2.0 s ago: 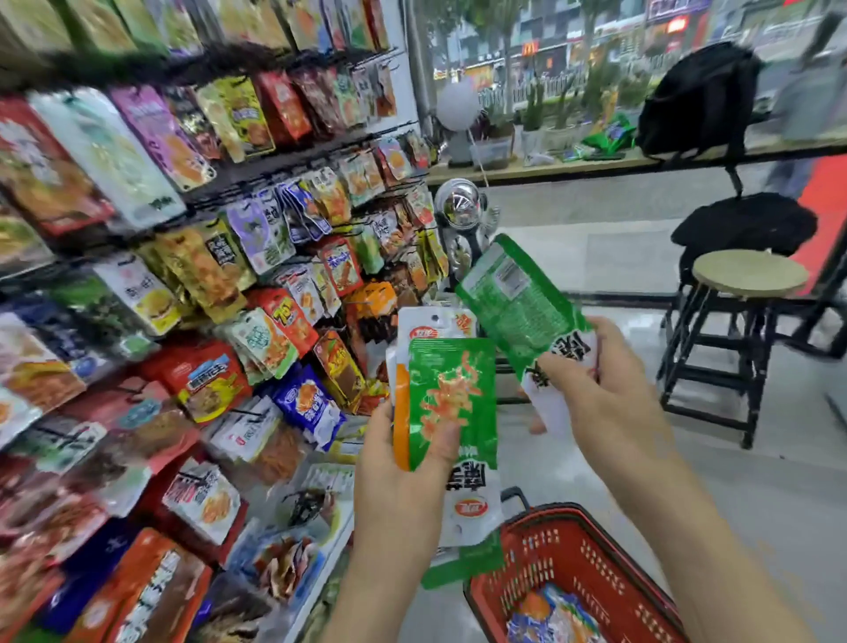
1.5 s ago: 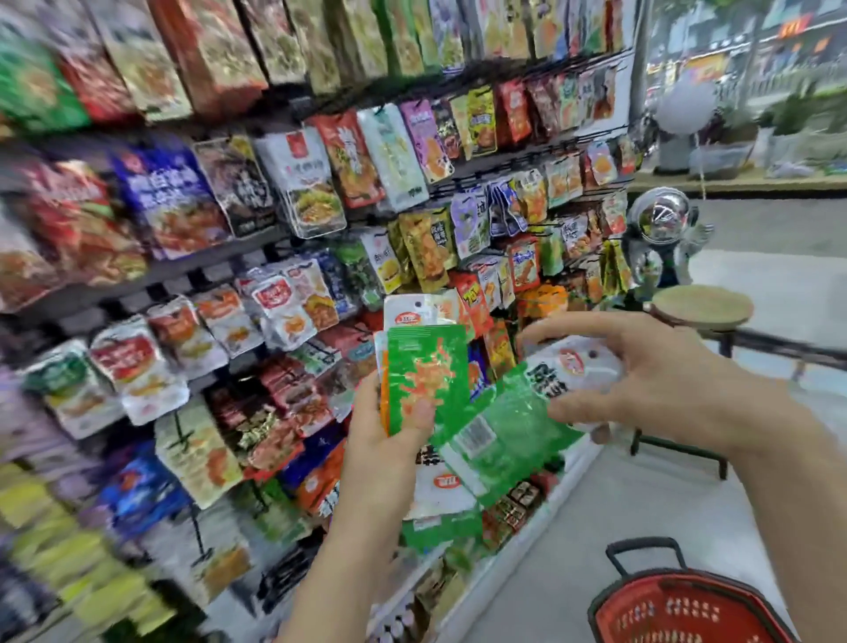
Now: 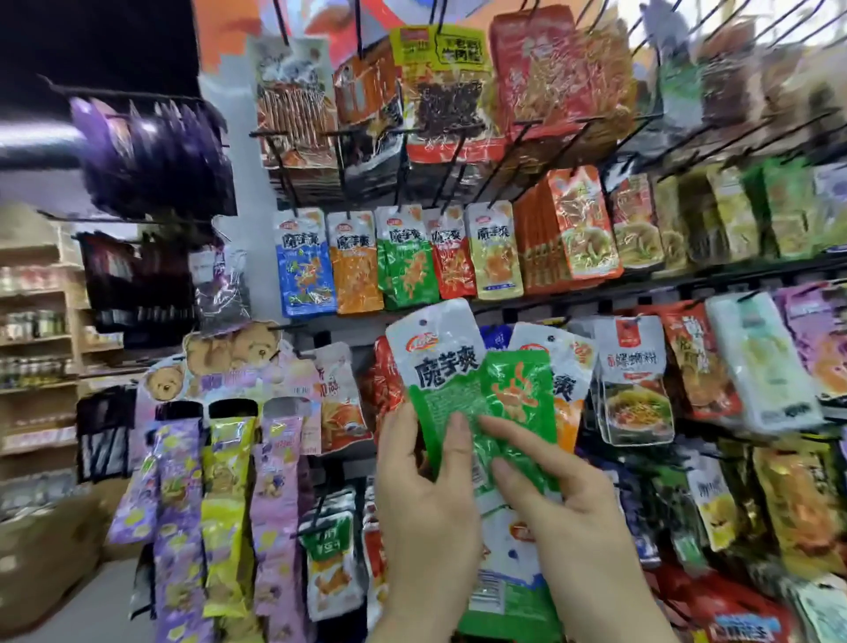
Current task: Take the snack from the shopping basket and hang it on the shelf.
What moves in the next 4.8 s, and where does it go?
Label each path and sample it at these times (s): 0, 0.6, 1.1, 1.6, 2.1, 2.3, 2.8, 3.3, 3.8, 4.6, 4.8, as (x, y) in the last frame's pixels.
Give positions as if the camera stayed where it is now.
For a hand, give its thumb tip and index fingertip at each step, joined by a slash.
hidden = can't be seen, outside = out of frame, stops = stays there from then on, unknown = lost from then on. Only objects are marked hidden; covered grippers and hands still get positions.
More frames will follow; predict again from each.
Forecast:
green konjac snack packet: (450, 391) (563, 228) (508, 205) (447, 196) (433, 188) (433, 192) (435, 201) (418, 237) (420, 243) (437, 219) (437, 219)
green konjac snack packet: (523, 444) (563, 270) (500, 241) (484, 232) (474, 219) (471, 228) (470, 244) (488, 240) (476, 245) (499, 253) (505, 254)
orange konjac snack packet: (562, 398) (601, 245) (525, 226) (509, 215) (501, 203) (501, 207) (497, 210) (528, 198) (513, 204) (529, 212) (544, 222)
blue konjac snack packet: hidden hidden hidden (462, 314) (435, 284) (437, 281) (443, 291) (459, 273) (448, 278) (480, 293) (480, 294)
green konjac snack packet: (510, 597) (546, 385) (504, 363) (474, 328) (458, 314) (461, 315) (468, 321) (483, 307) (474, 311) (511, 323) (507, 325)
left hand: (469, 402)/(450, 387) (466, 317)/(475, 257) (447, 216)/(440, 181) (416, 181)/(420, 190) (411, 159)/(408, 161) (405, 152)/(412, 167) (401, 165)/(407, 171) (414, 226)/(392, 183) (408, 254)/(368, 208) (431, 222)/(438, 203) (506, 221)/(483, 223)
right hand: (485, 455)/(481, 417) (538, 285)/(538, 266) (478, 256)/(479, 261) (448, 256)/(461, 244) (445, 226)/(445, 239) (454, 221)/(443, 246) (453, 227)/(453, 262) (474, 225)/(464, 223) (466, 228)/(458, 219) (488, 238)/(535, 170) (492, 239)/(527, 200)

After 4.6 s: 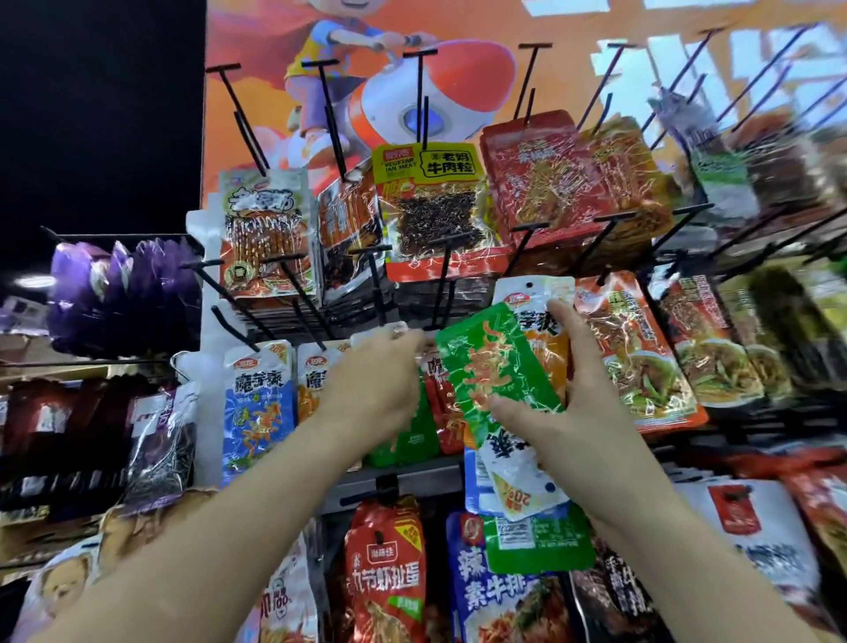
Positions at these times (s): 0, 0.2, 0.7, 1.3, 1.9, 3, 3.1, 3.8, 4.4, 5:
green konjac snack packet: (506, 408) (514, 414) (458, 357) (399, 359) (399, 452) (390, 364) (394, 369) (400, 396) stops
orange konjac snack packet: (545, 345) (569, 364) (551, 377) (512, 410) (478, 401) (466, 374) (468, 375) (514, 368) (475, 377) (403, 349)
blue konjac snack packet: (479, 477) (476, 487) (491, 521) (467, 518) (465, 577) (415, 461) (416, 464) (466, 436) (461, 453) (445, 465)
green konjac snack packet: (536, 537) (526, 552) (493, 597) (502, 610) (478, 616) (443, 510) (444, 511) (481, 497) (499, 519) (470, 586)
left hand: (416, 355)/(426, 328) (506, 366)/(479, 361) (451, 452)/(454, 442) (364, 426)/(374, 415) (372, 339)/(360, 335) (377, 278)/(381, 290) (380, 287)/(387, 298) (398, 370)/(379, 310) (381, 370)/(358, 313) (411, 397)/(383, 383)
right hand: (486, 386)/(545, 286) (489, 391)/(537, 332) (522, 389)/(530, 347) (480, 423)/(502, 391) (399, 442)/(398, 445) (405, 367)/(418, 390) (408, 369)/(420, 383) (486, 365)/(463, 357) (450, 391)/(552, 274) (413, 416)/(462, 312)

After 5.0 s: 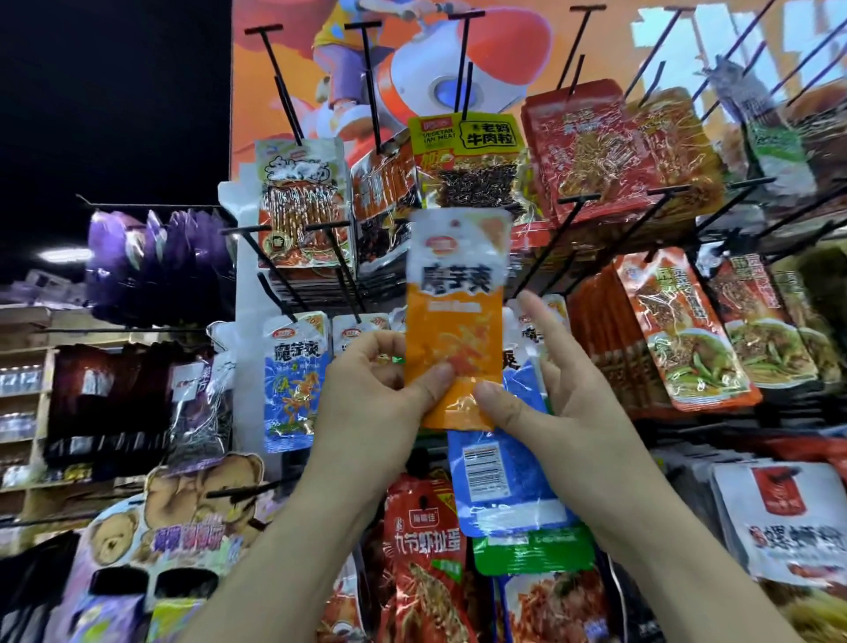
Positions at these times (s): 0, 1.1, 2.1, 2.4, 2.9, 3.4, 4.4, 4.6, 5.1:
orange konjac snack packet: (455, 318) (418, 433) (335, 346) (339, 351) (350, 357) (365, 378) hidden hidden hidden
blue konjac snack packet: (503, 431) (498, 421) (407, 385) (416, 386) (422, 389) (435, 395) (326, 360) (377, 341) (348, 448)
green konjac snack packet: (532, 546) (483, 550) (424, 471) (439, 471) (442, 483) (445, 490) (440, 422) (402, 435) (406, 491)
left hand: (464, 365)/(434, 352) (452, 440)/(441, 364) (301, 285)/(323, 251) (319, 278)/(341, 251) (339, 292)/(339, 281) (333, 351)/(344, 310) (283, 290)/(268, 308) (371, 347)/(358, 346) (361, 352)/(341, 334)
right hand: (475, 381)/(519, 281) (452, 383)/(454, 369) (356, 343)/(355, 349) (366, 361)/(365, 365) (379, 357)/(366, 327) (406, 364)/(427, 315) (438, 377)/(427, 313) (384, 354)/(358, 378) (338, 369)/(347, 412)

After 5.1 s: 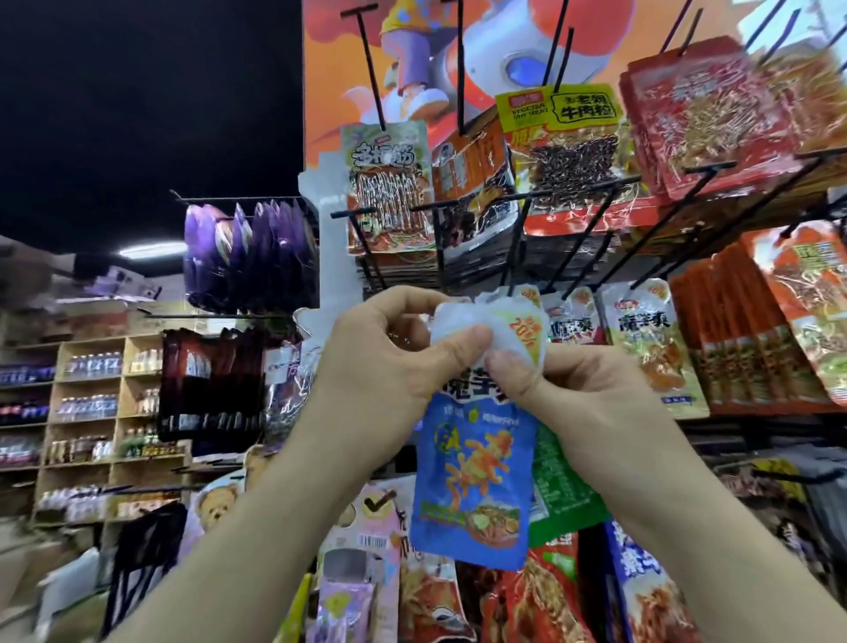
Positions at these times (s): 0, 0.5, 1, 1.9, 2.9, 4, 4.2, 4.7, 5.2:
blue konjac snack packet: (479, 431) (402, 363) (381, 334) (378, 339) (385, 357) stops
green konjac snack packet: (556, 477) (479, 435) (435, 413) (427, 403) (484, 375) (547, 325) (540, 310) stops
left hand: (505, 331)/(470, 314) (378, 266)/(375, 269) (370, 262)/(368, 257) (372, 264)/(377, 273) (368, 311)/(357, 304) (519, 231)/(518, 228) (516, 233)/(525, 227) (535, 235)/(531, 240) (523, 239)/(532, 233)
right hand: (480, 349)/(476, 395) (411, 360)/(410, 358) (384, 342)/(388, 340) (385, 356)/(381, 316) (474, 358)/(477, 313) (565, 332)/(553, 290) (564, 321)/(551, 281) (575, 319)/(564, 278) (579, 328)/(565, 289)

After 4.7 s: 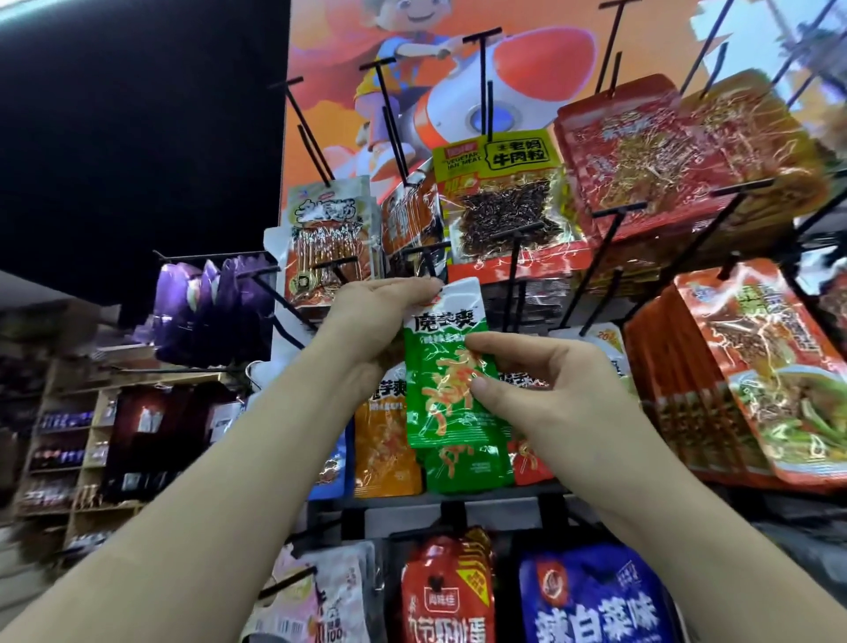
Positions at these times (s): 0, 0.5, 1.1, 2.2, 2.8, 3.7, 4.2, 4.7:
green konjac snack packet: (449, 365) (449, 369) (448, 370) (455, 410) (464, 409) (381, 546) hidden hidden
left hand: (444, 286)/(444, 291) (434, 290)/(438, 284) (426, 283)/(435, 282) (453, 358)/(427, 318) (473, 416)/(418, 350) outside unknown
right hand: (466, 380)/(457, 334) (472, 389)/(461, 346) (462, 399)/(451, 335) (475, 447)/(463, 416) (474, 439)/(480, 423) outside unknown

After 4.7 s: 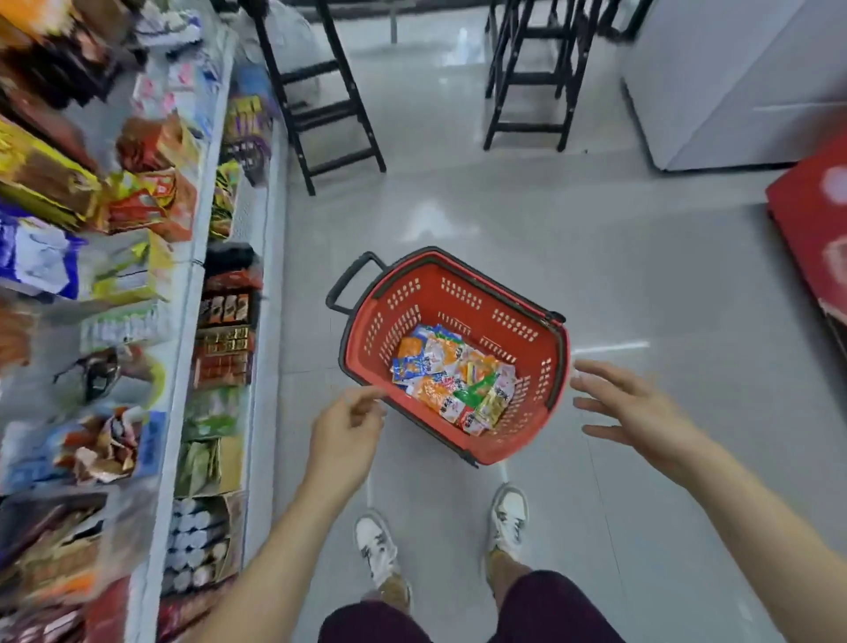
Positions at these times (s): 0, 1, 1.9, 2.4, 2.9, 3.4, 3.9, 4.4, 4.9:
blue konjac snack packet: hidden (439, 344) (414, 372) (416, 340) (412, 343) (441, 337) (434, 283) (307, 172) hidden
bunch of orange and gold snack packets: (457, 365) (457, 365) (464, 371) (480, 358) (475, 345) (467, 340) (463, 278) (383, 55) outside
left hand: (374, 417)/(391, 397) (480, 370)/(473, 359) (430, 365)/(429, 339) (440, 329)/(434, 331) (429, 321)/(442, 329) (454, 304)/(460, 302) (436, 282)/(439, 275) (338, 163)/(305, 127) unknown
right hand: (577, 382)/(568, 370) (499, 362)/(499, 342) (478, 353)/(483, 344) (485, 343)/(497, 347) (477, 335)/(471, 318) (447, 342)/(450, 319) (448, 280)/(451, 262) (332, 149)/(338, 2) unknown

